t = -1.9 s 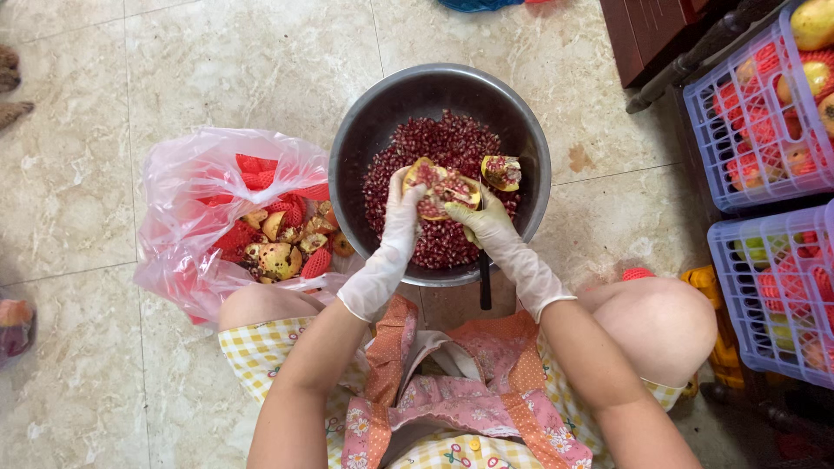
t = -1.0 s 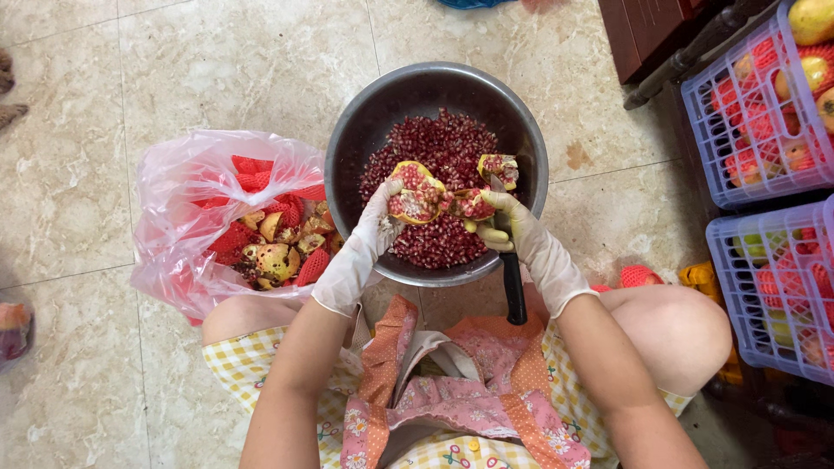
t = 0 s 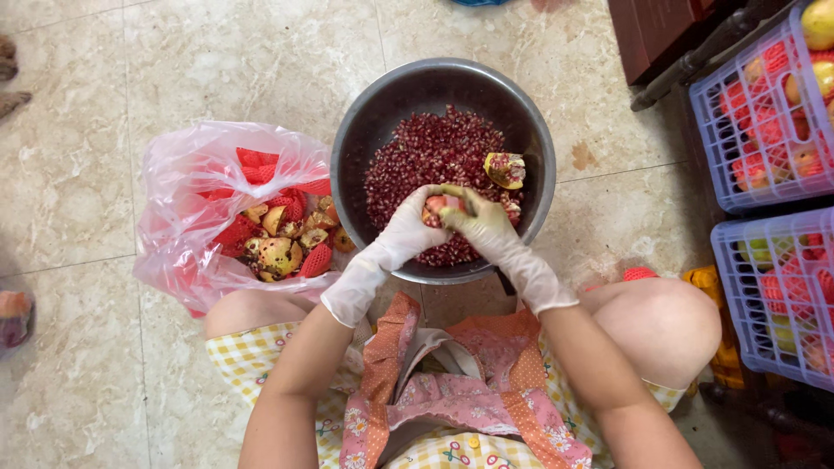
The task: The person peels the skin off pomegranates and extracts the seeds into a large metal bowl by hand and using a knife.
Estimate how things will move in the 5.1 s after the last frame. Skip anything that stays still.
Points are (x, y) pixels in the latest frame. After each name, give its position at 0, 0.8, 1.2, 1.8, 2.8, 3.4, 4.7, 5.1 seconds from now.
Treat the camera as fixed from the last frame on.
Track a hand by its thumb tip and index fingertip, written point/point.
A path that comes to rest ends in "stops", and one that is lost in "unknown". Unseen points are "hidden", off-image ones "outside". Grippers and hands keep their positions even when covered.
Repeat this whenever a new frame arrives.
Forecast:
black-handled knife: (502, 276) (485, 276) (494, 258) (501, 268) (488, 279) (477, 253) (462, 181) (445, 206)
large red-skinned pomegranate section: (443, 208) (428, 184) (440, 186) (438, 189) (442, 190) (434, 191) (422, 171) (423, 171)
left hand: (452, 235)/(449, 192) (461, 206)/(432, 176) (445, 222)/(442, 182) (441, 223)/(439, 193) (449, 228)/(449, 190) (442, 218)/(433, 189) (412, 175)/(421, 157) (419, 178)/(427, 165)
right hand: (440, 214)/(445, 189) (449, 190)/(449, 200) (460, 218)/(445, 222) (448, 216)/(447, 191) (433, 207)/(453, 182) (458, 163)/(451, 204) (467, 230)/(462, 224) (451, 235)/(448, 242)

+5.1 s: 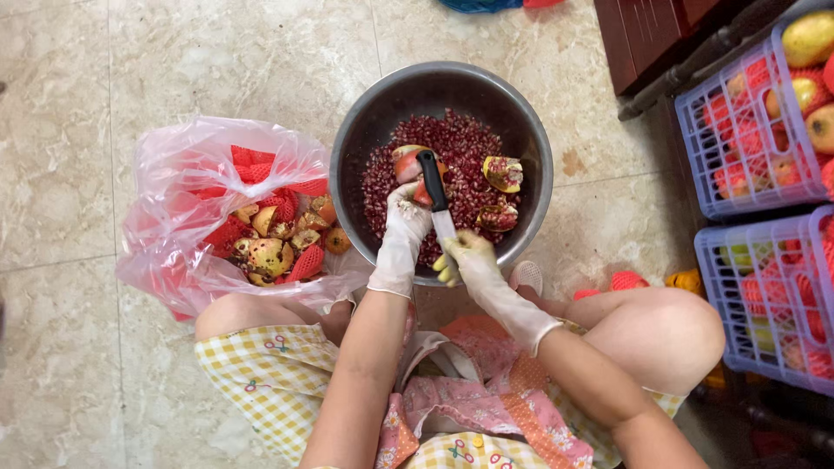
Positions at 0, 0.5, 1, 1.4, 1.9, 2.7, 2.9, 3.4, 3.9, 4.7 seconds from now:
black-handled knife: (439, 208) (448, 189) (455, 174) (483, 158) (457, 170) (475, 165) (465, 195) (447, 205) (447, 202) (450, 197)
large red-skinned pomegranate section: (416, 173) (417, 172) (411, 173) (416, 179) (417, 173) (436, 173) (436, 178) (412, 175) (413, 173) (418, 169)
left hand: (411, 181)/(420, 168) (414, 181)/(421, 170) (420, 185)/(416, 182) (405, 195)/(404, 189) (389, 182)/(399, 171) (415, 168)/(411, 167) (463, 197)/(429, 166) (392, 156)/(400, 153) (393, 163)/(403, 154) (414, 176)/(414, 163)
right hand: (445, 237)/(442, 244) (450, 225)/(444, 228) (468, 206)/(458, 202) (480, 213)/(466, 211) (469, 215)/(457, 220) (486, 207)/(469, 214) (473, 217)/(458, 226) (451, 228)/(441, 238) (455, 226)/(443, 237) (461, 220)/(447, 231)

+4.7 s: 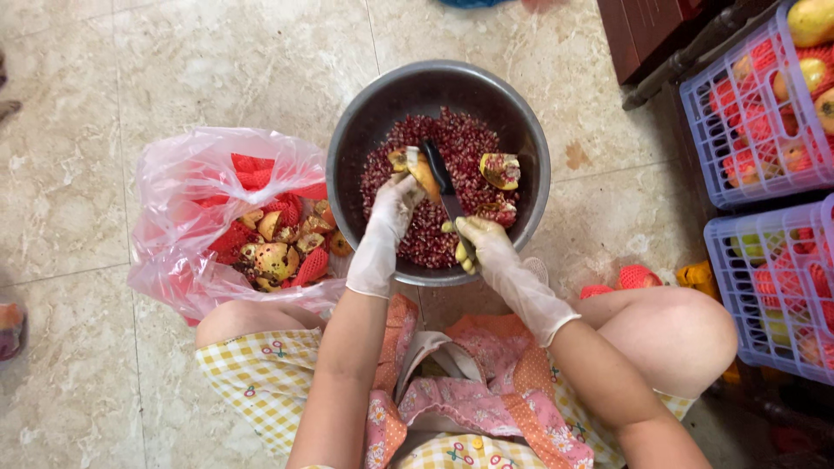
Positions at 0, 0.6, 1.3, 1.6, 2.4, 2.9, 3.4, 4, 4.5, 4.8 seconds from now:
black-handled knife: (448, 197) (448, 205) (450, 181) (465, 178) (460, 173) (456, 187) (448, 193) (487, 146) (483, 149) (455, 175)
large red-skinned pomegranate section: (417, 169) (420, 164) (415, 171) (416, 169) (421, 163) (421, 164) (411, 158) (466, 182) (467, 197) (413, 191)
left hand: (413, 177)/(414, 164) (400, 160)/(420, 154) (399, 169)/(415, 159) (398, 168)/(414, 158) (403, 172)/(417, 161) (417, 161)/(418, 157) (393, 151)/(412, 143) (459, 225)/(467, 212) (489, 246)/(463, 190) (400, 184)/(399, 178)
right hand: (460, 219)/(446, 231) (447, 234)/(437, 243) (462, 233)/(452, 241) (468, 231)/(459, 234) (474, 222)/(461, 230) (478, 216)/(469, 215) (457, 221)/(438, 231) (494, 181)/(481, 171) (488, 191)/(483, 184) (474, 206)/(462, 212)

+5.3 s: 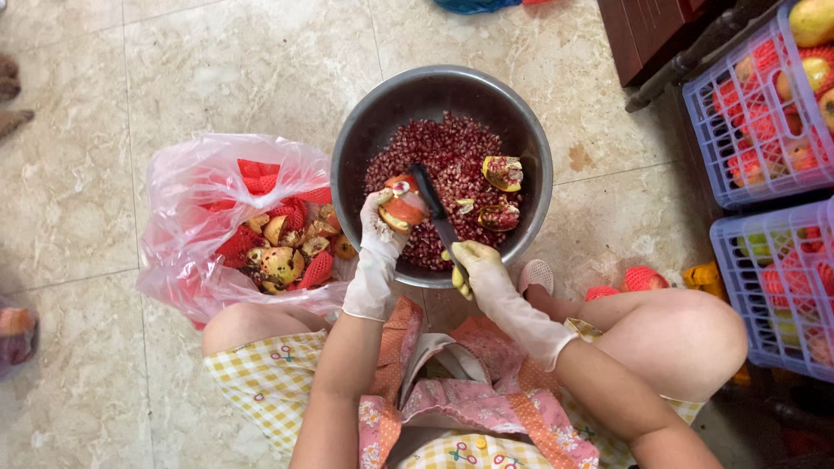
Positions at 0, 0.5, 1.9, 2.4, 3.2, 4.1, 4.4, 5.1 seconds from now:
black-handled knife: (440, 221) (517, 158) (534, 231) (540, 239) (539, 241) (532, 240) (530, 238) (495, 262)
large red-skinned pomegranate section: (403, 202) (418, 184) (263, 233) stops
left hand: (384, 192)/(398, 181) (423, 212)/(413, 188) (416, 204)/(415, 197) (407, 197)/(402, 187) (416, 192)/(409, 187) (419, 191)/(410, 190) (400, 185)/(405, 177) (403, 205)/(403, 197)
right hand: (455, 242)/(445, 257) (510, 196)/(502, 196) (576, 188)/(538, 173) (578, 194)/(543, 185) (572, 195)/(536, 187) (562, 192)/(528, 185) (559, 188)/(526, 179) (476, 230)/(470, 199)

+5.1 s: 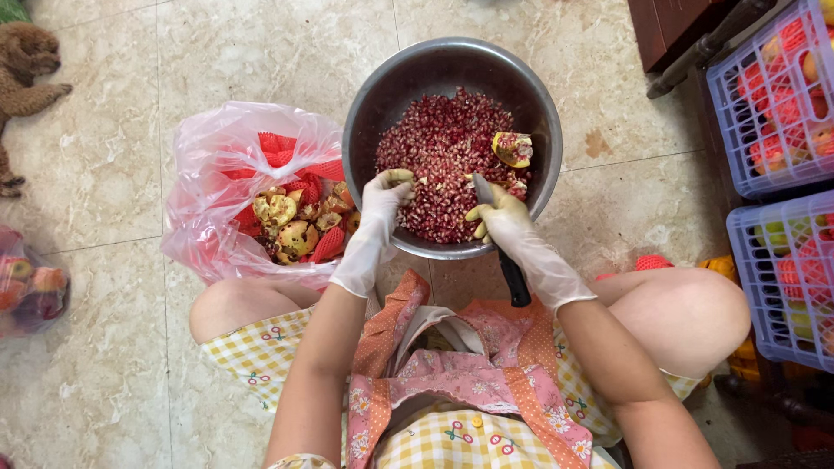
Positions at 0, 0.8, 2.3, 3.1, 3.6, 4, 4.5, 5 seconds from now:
black-handled knife: (500, 241) (491, 257) (527, 231) (515, 226) (474, 237) (520, 203) (528, 213) (539, 212)
left hand: (411, 183)/(412, 175) (433, 180)/(440, 179) (429, 175)/(433, 172) (430, 168)/(437, 163) (414, 170)/(415, 162) (303, 201)/(271, 189) (441, 220)/(425, 216) (436, 222)/(426, 212)
right hand: (482, 208)/(478, 177) (464, 223)/(461, 190) (515, 189)/(505, 180) (497, 187)/(489, 171) (449, 201)/(439, 180) (510, 160)/(498, 144) (518, 171)/(508, 154) (531, 169)/(520, 156)

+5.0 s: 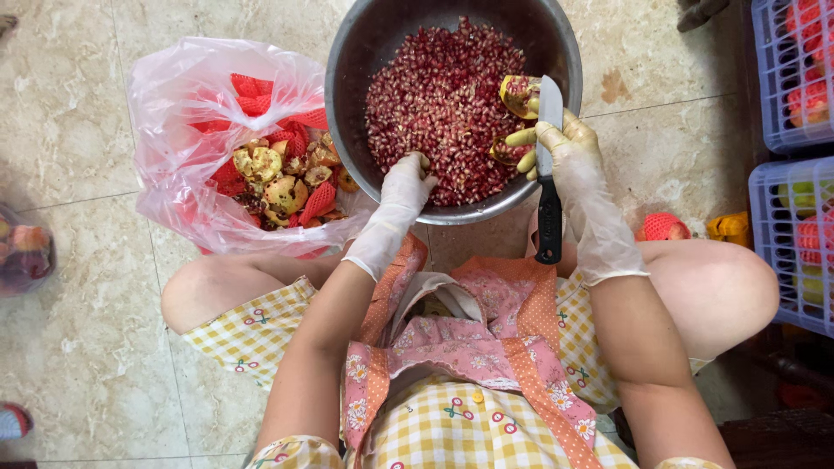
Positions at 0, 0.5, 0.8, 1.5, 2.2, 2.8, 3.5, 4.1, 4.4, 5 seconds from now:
black-handled knife: (547, 172) (548, 172) (547, 172) (546, 173) (547, 174) (546, 173) (513, 195) (616, 162) (622, 164) (536, 194)
yellow-skinned pomegranate chunk: (523, 96) (523, 96) (523, 96) (523, 96) (523, 96) (523, 96) (523, 96) (523, 96) (522, 94) (488, 118)
left hand: (434, 180)/(424, 169) (424, 162)/(427, 160) (427, 162)/(436, 158) (436, 171)/(436, 168) (454, 182)/(452, 177) (407, 151)/(408, 148) (381, 161)/(385, 158) (465, 104)/(463, 86) (525, 90)/(497, 85) (468, 126)/(470, 100)
right hand: (540, 122)/(528, 106) (540, 125)/(529, 108) (538, 125)/(527, 107) (537, 126)/(527, 110) (537, 126)/(525, 111) (533, 124)/(522, 108) (493, 148)/(487, 124) (633, 98)/(615, 81) (638, 102)/(619, 88) (514, 134)/(508, 128)

